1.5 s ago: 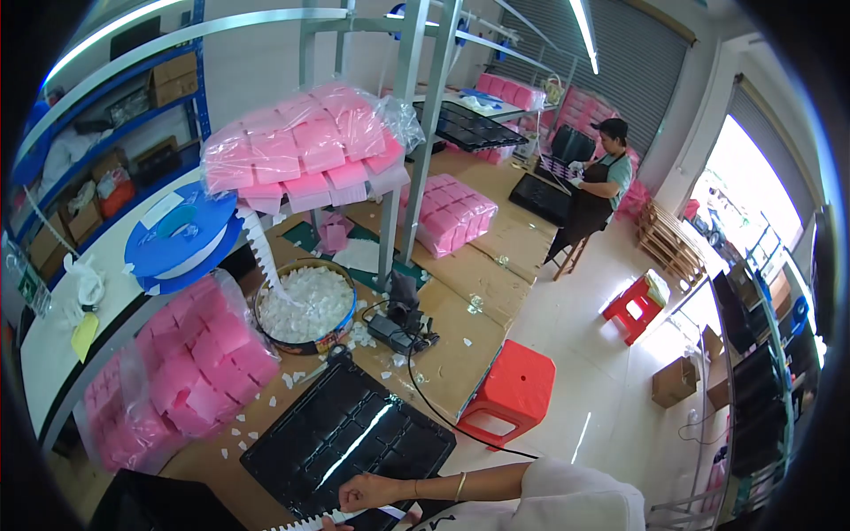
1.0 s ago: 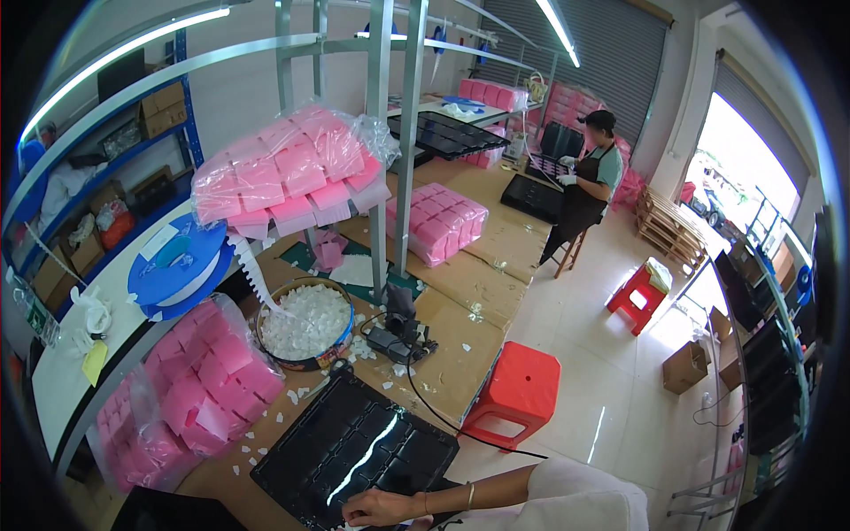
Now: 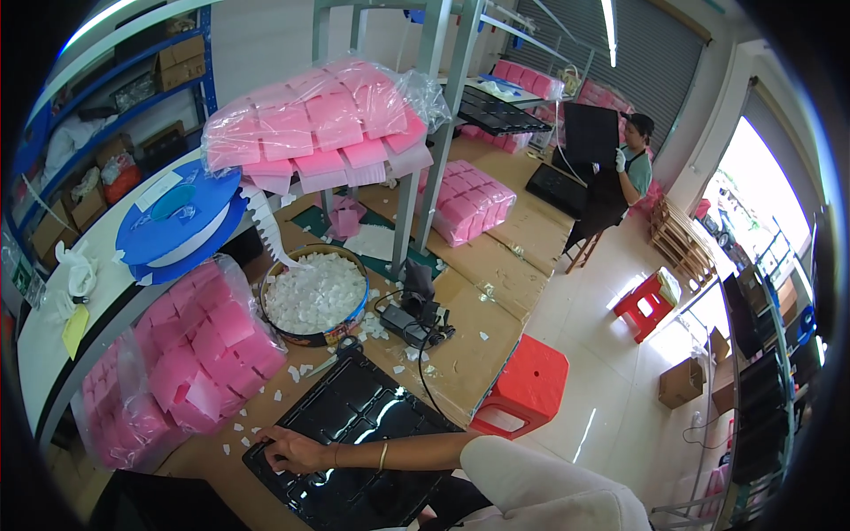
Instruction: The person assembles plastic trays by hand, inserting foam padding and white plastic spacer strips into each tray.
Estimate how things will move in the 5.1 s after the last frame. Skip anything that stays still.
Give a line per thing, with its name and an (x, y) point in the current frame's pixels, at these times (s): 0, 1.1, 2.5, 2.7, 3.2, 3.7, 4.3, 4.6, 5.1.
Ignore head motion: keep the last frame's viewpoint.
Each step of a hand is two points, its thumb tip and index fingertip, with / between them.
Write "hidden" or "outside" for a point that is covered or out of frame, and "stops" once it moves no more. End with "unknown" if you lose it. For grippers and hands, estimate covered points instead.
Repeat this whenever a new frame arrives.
left hand: outside outside outside outside (350, 521)/(362, 524) (370, 519)/(368, 520) outside outside outside
right hand: (278, 469)/(280, 466) (278, 451)/(275, 451) (268, 459)/(266, 454) (307, 491)/(305, 490) (362, 512)/(359, 507) (377, 429)/(374, 426) (348, 370)/(342, 365) stops

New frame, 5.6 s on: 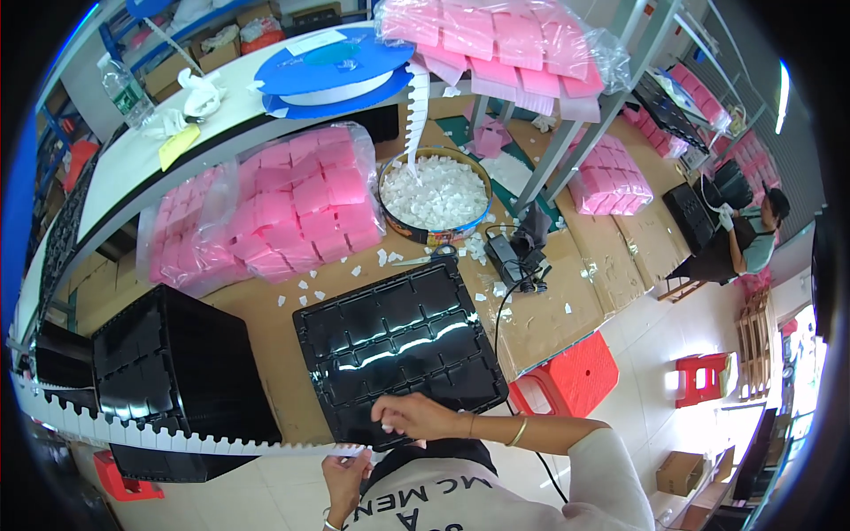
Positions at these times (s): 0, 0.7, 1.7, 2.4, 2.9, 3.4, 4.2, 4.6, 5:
white notched spacer strip: (179, 445) (179, 389) (182, 435) (170, 440) (171, 475) (172, 449) (178, 436) (177, 450) (183, 441)
left hand: (367, 451)/(361, 449) (361, 458)/(354, 455) (355, 446)/(349, 447) (355, 442)/(348, 446) (354, 443)/(349, 446) (356, 446)/(350, 447) (374, 459)/(365, 455) (385, 458)/(380, 468) (389, 444)/(377, 444)
right hand: (386, 417)/(383, 420) (451, 290)/(449, 286) (435, 283)/(433, 261) (433, 275)/(432, 269) (425, 266)/(427, 263) (436, 283)/(433, 280) (459, 413)/(459, 411) (467, 213)/(462, 205) (395, 443)/(388, 435)

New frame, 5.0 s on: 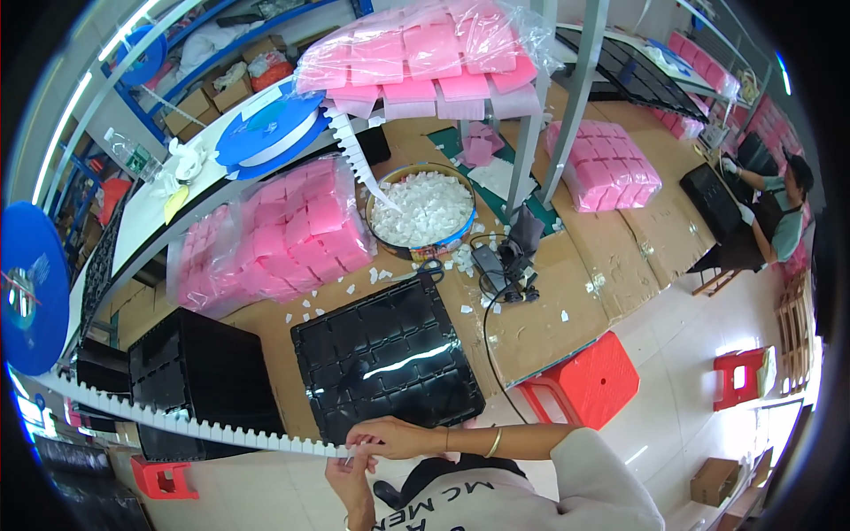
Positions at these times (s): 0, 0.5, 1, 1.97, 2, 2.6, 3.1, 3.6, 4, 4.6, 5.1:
white notched spacer strip: (186, 426) (186, 495) (176, 504) (206, 462) (205, 463) (205, 479) (241, 464) (261, 429) (246, 431) (262, 416) (264, 402)
left hand: (362, 447)/(352, 446) (349, 466)/(358, 465) (371, 474)/(375, 472) (361, 460)/(358, 459) (362, 460)/(359, 459) (426, 444)/(424, 442) (436, 434)/(439, 432) (442, 413)/(448, 413) (442, 411)/(451, 410) (446, 413)/(452, 412) (452, 410)/(456, 409)
right hand: (361, 445)/(357, 438) (370, 468)/(369, 462) (394, 482)/(393, 477) (464, 393)/(461, 390) (465, 390)/(462, 388) (445, 334)/(439, 333) (466, 424)/(475, 418) (464, 402)/(479, 395) (478, 399)/(483, 391) stops

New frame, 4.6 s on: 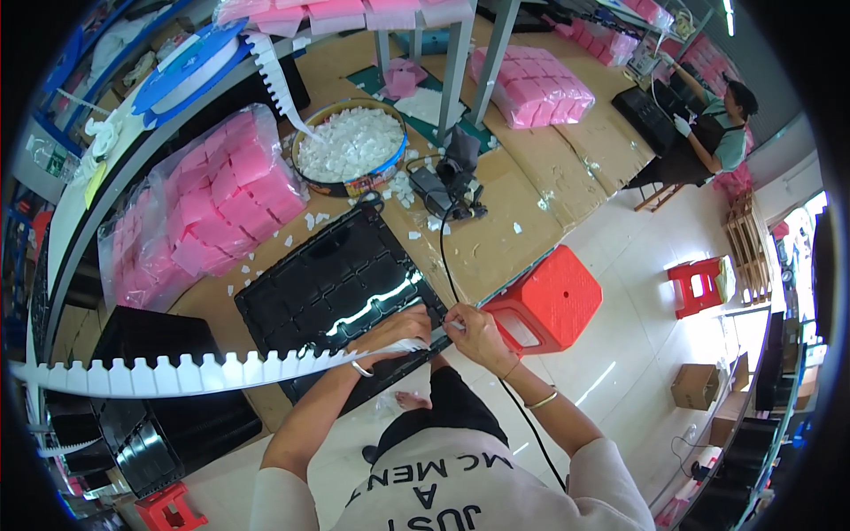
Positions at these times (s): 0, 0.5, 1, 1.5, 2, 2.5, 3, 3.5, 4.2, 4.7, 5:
white notched spacer strip: (212, 377) (212, 362) (185, 419) (169, 345) (170, 346) (171, 338) (126, 374) stops
pink foam padding sheet: hidden hidden hidden hidden hidden hidden hidden hidden (235, 204) (232, 214) (259, 246)
left hand: (421, 348)/(426, 345) (426, 344)/(430, 342) (373, 389)/(366, 383) (343, 437)/(344, 438) (313, 440)/(318, 444) (298, 420)/(301, 423) (278, 445)/(265, 443) (275, 392)/(258, 376) (198, 268)/(185, 267) (188, 282)/(184, 280) (233, 321)/(217, 310)
right hand: (450, 325)/(453, 320) (449, 319)/(450, 316) (403, 386)/(400, 376) (351, 435)/(352, 429) (328, 393)/(328, 389) (326, 386)/(326, 383) (327, 390)/(328, 387) (333, 315)/(332, 311) (316, 191)/(318, 184) (298, 199)/(302, 191) (341, 238)/(340, 221)

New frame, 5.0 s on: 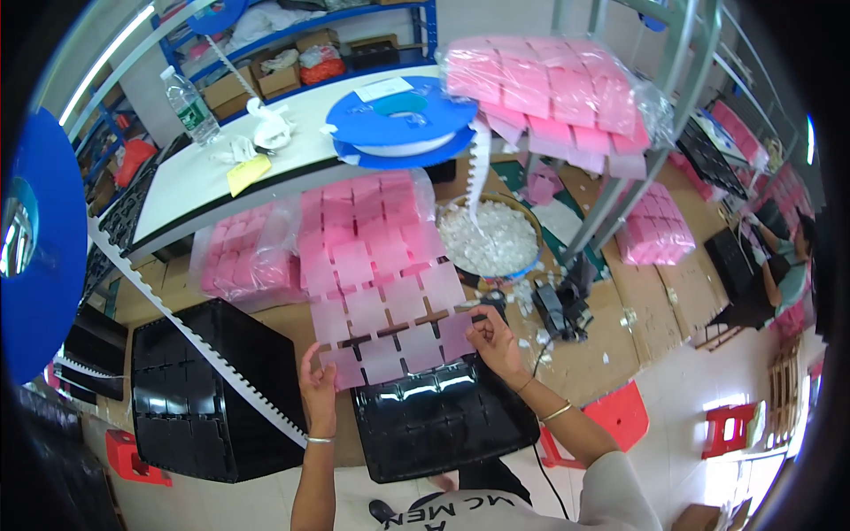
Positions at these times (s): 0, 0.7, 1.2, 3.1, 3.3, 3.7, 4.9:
black plastic tray: (445, 418) (445, 418) (445, 418) (445, 396) (437, 390) (441, 394) (242, 420)
pink foam padding sheet: (385, 305) (435, 387) (437, 396) (445, 396) (436, 388) (440, 390) hidden
left hand: (336, 363)/(322, 346) (383, 442)/(385, 432) (384, 446)/(385, 436) (357, 361)/(331, 348) (386, 423)/(334, 399) (396, 461)/(351, 429) outside/(243, 522)
right hand: (471, 331)/(474, 316) (511, 412)/(511, 407) (519, 415)/(517, 411) (500, 328)/(514, 309) (497, 403)/(529, 351) (506, 433)/(542, 379) outside/(411, 526)

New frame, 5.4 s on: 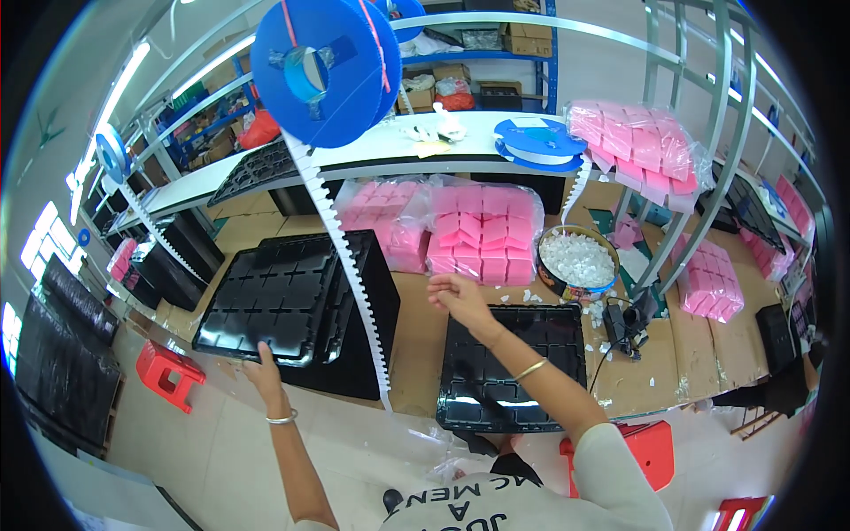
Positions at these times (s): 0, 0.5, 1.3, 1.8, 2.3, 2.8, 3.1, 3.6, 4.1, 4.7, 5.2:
white notched spacer strip: (343, 252) (343, 252) (335, 279) (355, 287) (303, 315) (281, 363) (279, 388) (322, 319) (331, 315) (356, 317) (331, 343)
black plastic tray: (270, 300) (290, 297) stops
left hand: (264, 342)/(244, 343) (283, 344)/(251, 347) (392, 420)/(388, 411) (446, 403)/(448, 404) (418, 428)/(414, 429) (422, 445)/(419, 451) (430, 435)/(426, 438) (440, 429)/(436, 431) (446, 420)/(448, 422) (421, 455)/(417, 458) (437, 440)/(435, 441)
right hand: (438, 293)/(429, 283) (350, 284)/(347, 269) (388, 394)/(389, 393) (468, 409)/(467, 407) (477, 340)/(480, 338) (471, 317)/(471, 315) (471, 319)/(470, 316) (458, 364)/(458, 360) (460, 419)/(459, 416) (464, 408)/(466, 408) (460, 409)/(463, 407)

